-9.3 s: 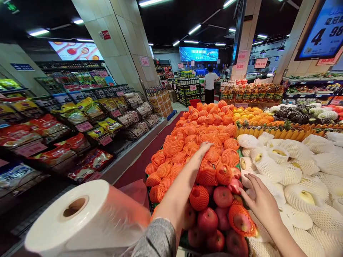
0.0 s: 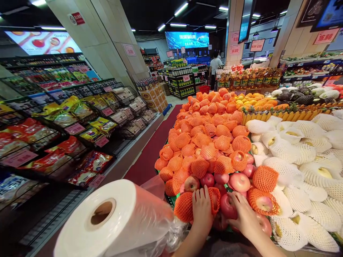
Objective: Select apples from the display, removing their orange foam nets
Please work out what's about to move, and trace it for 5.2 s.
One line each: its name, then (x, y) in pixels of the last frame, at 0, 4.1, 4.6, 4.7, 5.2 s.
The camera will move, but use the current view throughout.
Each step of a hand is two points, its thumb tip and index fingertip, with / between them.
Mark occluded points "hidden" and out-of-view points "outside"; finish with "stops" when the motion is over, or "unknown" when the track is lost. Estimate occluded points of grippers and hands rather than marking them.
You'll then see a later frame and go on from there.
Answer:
orange foam net: (214, 200) (225, 214) (212, 206) stops
small bunch of empty orange foam nets: hidden hidden (268, 123) (240, 119) (231, 131)
left hand: (210, 209)/(206, 188) (229, 208)/(230, 194) unknown

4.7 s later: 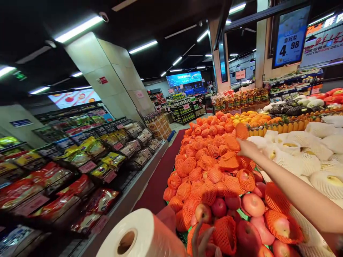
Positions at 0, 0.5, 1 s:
small bunch of empty orange foam nets: (236, 138) (230, 150) (230, 150)
right hand: (239, 155)/(237, 141) (244, 143)/(241, 139) (249, 154)/(250, 149)

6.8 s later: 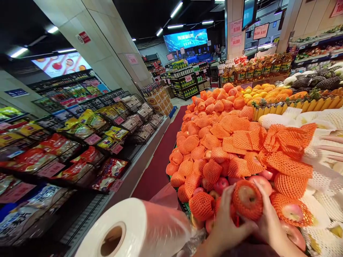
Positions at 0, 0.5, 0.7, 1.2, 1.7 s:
apple in orange foam net: (248, 200) (202, 181) (199, 181) stops
large bunch of empty orange foam nets: (287, 145) (289, 141) (288, 135) (288, 136) (288, 138)
left hand: (249, 216)/(232, 185) (207, 183)/(193, 174) (205, 181)/(189, 180) (200, 180)/(189, 178) (205, 187)/(192, 178)
right hand: (242, 211)/(256, 184) (276, 165)/(275, 146) (273, 148)/(274, 136) (271, 160)/(275, 138) (241, 178)/(238, 165)

